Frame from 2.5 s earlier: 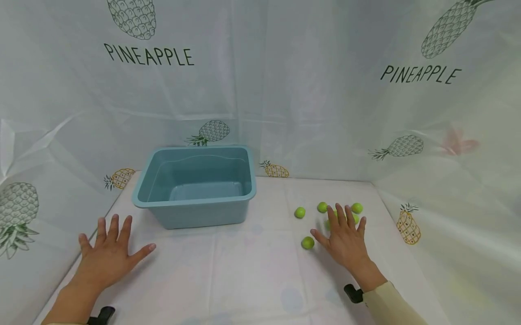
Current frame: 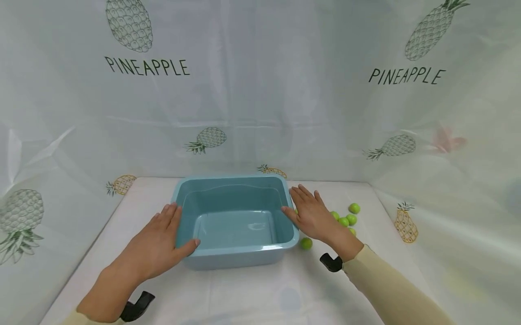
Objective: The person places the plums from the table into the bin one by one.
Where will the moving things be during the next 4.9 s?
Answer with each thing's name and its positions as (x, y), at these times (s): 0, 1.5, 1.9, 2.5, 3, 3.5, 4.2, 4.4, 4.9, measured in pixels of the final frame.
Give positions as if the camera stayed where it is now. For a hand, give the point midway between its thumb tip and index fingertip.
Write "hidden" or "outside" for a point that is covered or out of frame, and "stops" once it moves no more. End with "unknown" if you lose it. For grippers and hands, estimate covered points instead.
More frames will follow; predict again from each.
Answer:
green plum: (306, 244) (306, 244) (306, 244) (306, 244) (306, 244) (307, 241) (306, 184) (283, 175) (219, 190)
left hand: (187, 227) (185, 202) (182, 202) unknown
right hand: (289, 201) (295, 204) (298, 204) (321, 230) (310, 245) (311, 247) (313, 190) (290, 180) (228, 196)

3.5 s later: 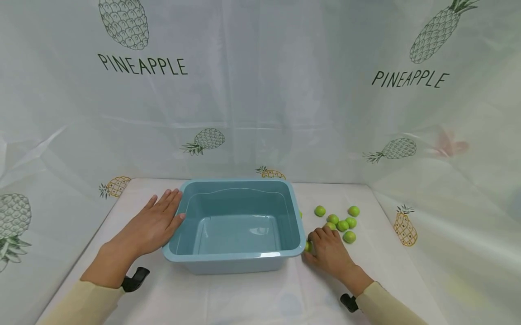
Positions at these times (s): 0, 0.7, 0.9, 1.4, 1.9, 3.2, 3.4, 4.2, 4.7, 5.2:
green plum: (308, 246) (310, 189) (287, 180) (220, 197) (211, 211) (194, 233) stops
right hand: (311, 251) (314, 194) (291, 184) (227, 200) (218, 215) (219, 222) (220, 221) (240, 188) (303, 180) (308, 209)

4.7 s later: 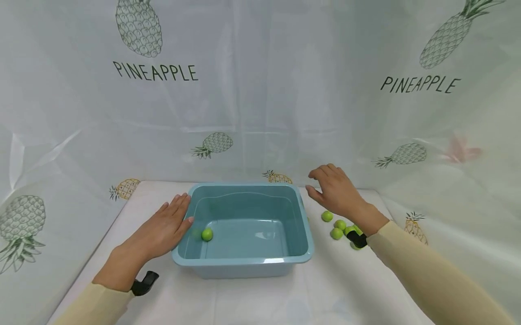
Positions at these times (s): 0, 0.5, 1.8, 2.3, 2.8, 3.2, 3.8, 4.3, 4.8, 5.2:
green plum: hidden hidden (311, 214) (316, 213) (320, 209) (312, 194) (244, 194) (229, 220) (229, 220) (226, 234)
right hand: (311, 185) (315, 213) (314, 217) (321, 216) (326, 212) (318, 197) (249, 196) (232, 219) (233, 222) (232, 214)

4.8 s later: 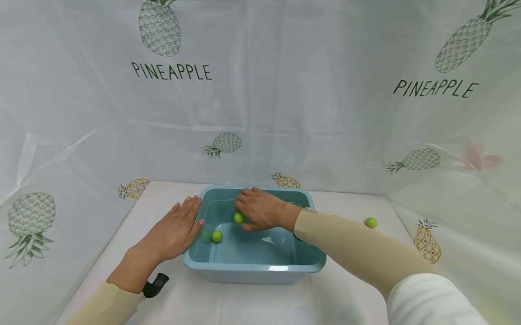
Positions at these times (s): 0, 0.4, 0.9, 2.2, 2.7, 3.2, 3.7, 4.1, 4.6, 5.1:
green plum: (239, 218) (232, 230) stops
green plum: (362, 247) (362, 247) (362, 247) (362, 247) (362, 247) (362, 247) (361, 246) (363, 240) (359, 226) (349, 215)
right hand: (242, 221) (240, 212) (242, 207) (355, 211) (366, 242) (369, 252) (369, 250) (372, 244) (368, 230) (358, 218)

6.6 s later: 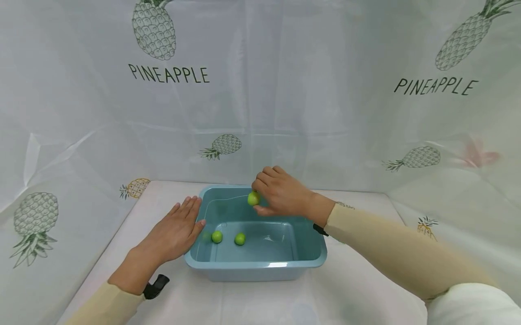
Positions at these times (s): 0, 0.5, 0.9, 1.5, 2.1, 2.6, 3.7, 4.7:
green plum: (253, 199) (245, 213) (244, 219) (289, 231) stops
right hand: (258, 200) (250, 215) (250, 222) (251, 220) (256, 209) (280, 194) (383, 220) (382, 222)

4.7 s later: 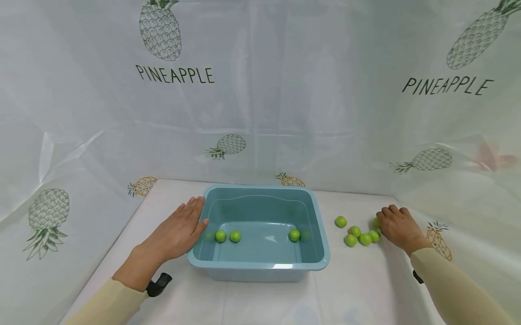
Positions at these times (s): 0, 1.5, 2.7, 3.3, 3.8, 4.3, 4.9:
green plum: (377, 223) (343, 201) (274, 224) (277, 240) stops
right hand: (389, 226) (353, 204) (280, 227) (278, 222) (282, 220) (322, 204) (375, 219)

